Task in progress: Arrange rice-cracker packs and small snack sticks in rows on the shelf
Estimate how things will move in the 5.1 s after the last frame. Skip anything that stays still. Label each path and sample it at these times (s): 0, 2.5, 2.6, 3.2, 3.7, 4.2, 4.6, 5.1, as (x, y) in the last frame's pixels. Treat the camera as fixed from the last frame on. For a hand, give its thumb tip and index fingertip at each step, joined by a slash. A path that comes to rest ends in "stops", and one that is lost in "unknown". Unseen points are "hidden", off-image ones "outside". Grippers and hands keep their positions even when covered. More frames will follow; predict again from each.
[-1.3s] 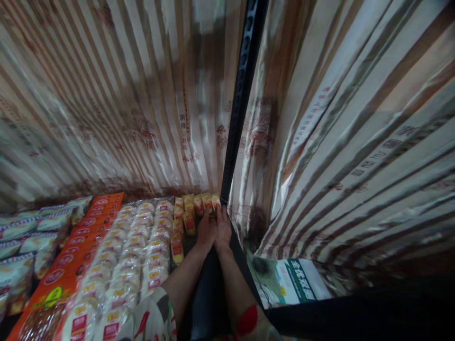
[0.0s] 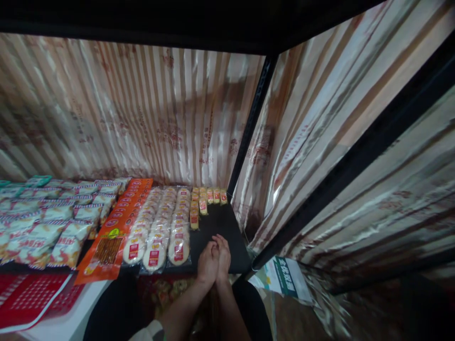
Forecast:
small yellow snack packs with red labels: hidden hidden hidden (179, 307) (184, 308) (192, 308) (199, 302) (203, 297)
left hand: (219, 247)/(223, 241) (165, 318)/(167, 313) (164, 317)/(166, 311) (169, 301)/(170, 299) unknown
right hand: (216, 247)/(213, 238) (173, 324)/(165, 317) (173, 322)/(166, 314) unknown

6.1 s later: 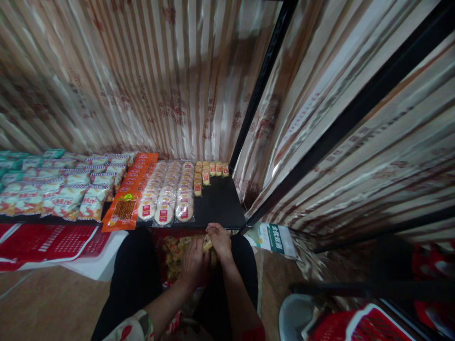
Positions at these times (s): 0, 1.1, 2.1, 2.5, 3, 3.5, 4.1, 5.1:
small yellow snack packs with red labels: (208, 243) (205, 232) (210, 218) (216, 210) (219, 207) (220, 202) (222, 192) (220, 185)
left hand: (205, 251)/(206, 243) (203, 238)/(204, 231) (207, 224)/(206, 219) (210, 217)/(210, 214) (213, 212)/(215, 209) (216, 208)/(217, 204) (219, 197)/(219, 194) (220, 189)/(219, 186)

